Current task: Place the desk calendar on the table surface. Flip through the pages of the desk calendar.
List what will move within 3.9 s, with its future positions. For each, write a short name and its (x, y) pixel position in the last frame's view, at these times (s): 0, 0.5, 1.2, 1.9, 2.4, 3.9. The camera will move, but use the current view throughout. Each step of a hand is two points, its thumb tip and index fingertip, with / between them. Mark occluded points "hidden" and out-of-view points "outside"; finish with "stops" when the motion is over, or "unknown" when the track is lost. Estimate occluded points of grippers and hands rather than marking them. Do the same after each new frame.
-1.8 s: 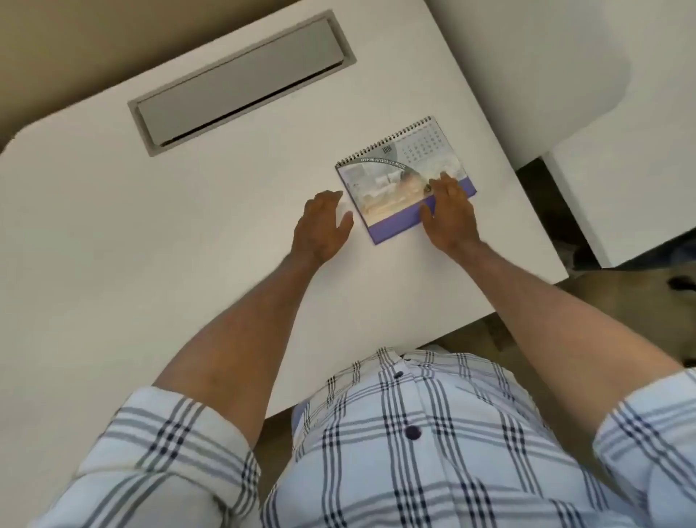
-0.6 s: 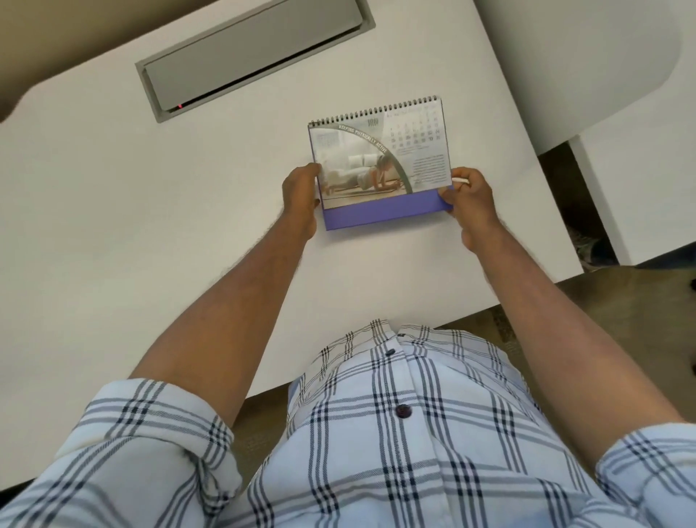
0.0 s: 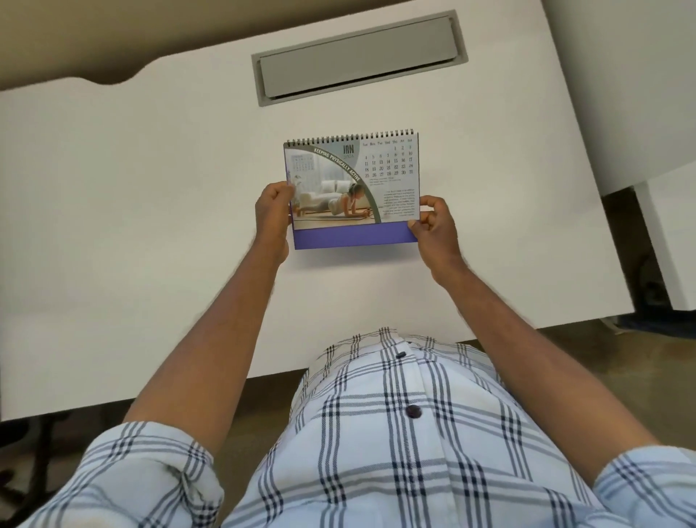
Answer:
spiral-bound desk calendar with purple base: (355, 191) (300, 232) (287, 236) (276, 242) (273, 244) (269, 247)
left hand: (293, 193)/(296, 190) (238, 221)/(232, 203) (224, 216)/(221, 209) (216, 217)/(219, 210) (211, 213)/(222, 212) (208, 213)/(215, 212)
right hand: (414, 224)/(417, 205) (359, 255)/(360, 225) (341, 251)/(348, 232) (334, 243)/(336, 244) (314, 151)/(304, 158) (323, 208)/(320, 210)

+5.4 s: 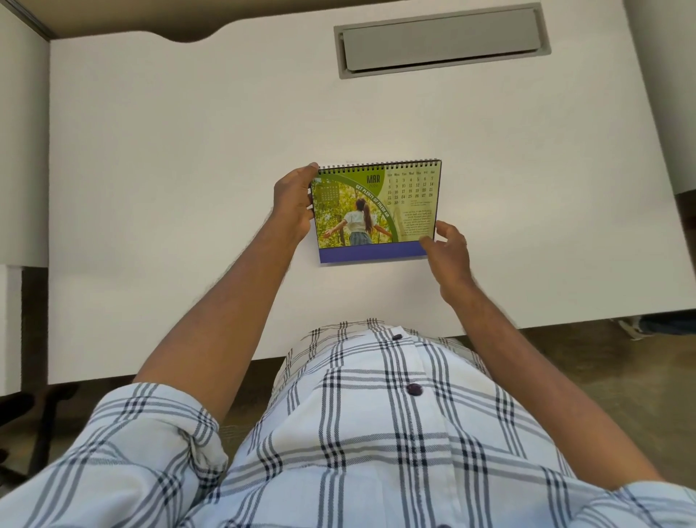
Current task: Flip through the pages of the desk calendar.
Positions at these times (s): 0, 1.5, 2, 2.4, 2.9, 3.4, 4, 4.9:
right hand: (424, 237)/(434, 225) (440, 225)/(440, 235) (459, 173)/(443, 172) (459, 118)/(453, 128) (442, 112)/(432, 118) (455, 181)/(455, 172) (421, 245)/(431, 229) (435, 235)/(440, 233)

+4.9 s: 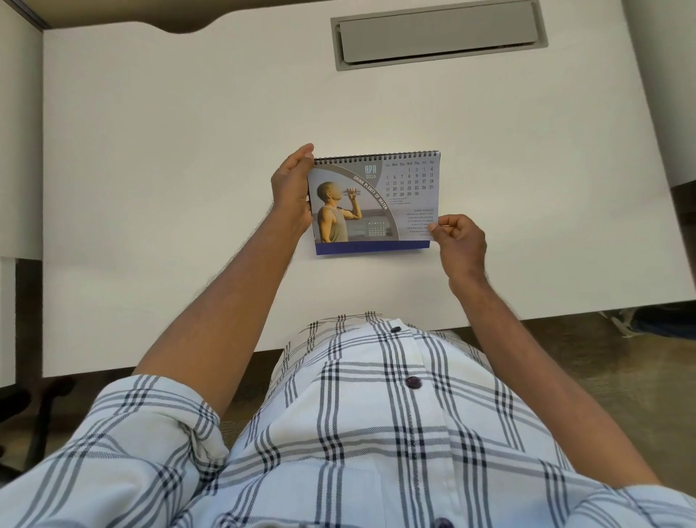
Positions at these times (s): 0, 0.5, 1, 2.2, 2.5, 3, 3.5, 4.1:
left hand: (311, 160)/(314, 153) (311, 162)/(318, 160) (310, 163)/(314, 160) (314, 156)/(317, 165) (314, 157)/(317, 167) (312, 155)/(315, 166) (310, 156)/(315, 167) (297, 162)/(317, 164)
right hand: (432, 226)/(437, 224) (454, 148)/(469, 147) (442, 92)/(455, 91) (414, 229)/(425, 211) (417, 227)/(427, 214) (423, 222)/(429, 220) (429, 220)/(434, 219) (447, 152)/(436, 158)

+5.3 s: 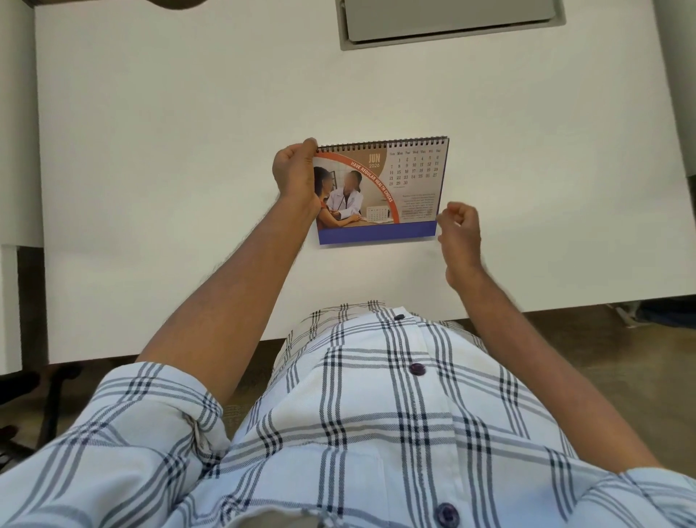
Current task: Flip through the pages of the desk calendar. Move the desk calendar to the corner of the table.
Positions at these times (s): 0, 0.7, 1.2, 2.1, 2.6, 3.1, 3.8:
spiral-bound desk calendar with purple base: (381, 192) (378, 192) (375, 194) (325, 177) (178, 85) (69, 24) (65, 13)
left hand: (316, 147)/(309, 151) (326, 145)/(319, 155) (322, 157)/(316, 157) (245, 154)/(240, 153) (61, 55)/(53, 55) outside outside
right hand: (440, 217)/(443, 209) (426, 233)/(430, 218) (424, 237)/(425, 219) (391, 199)/(388, 186) (256, 109)/(259, 95) (134, 37)/(142, 27) (129, 26)/(134, 10)

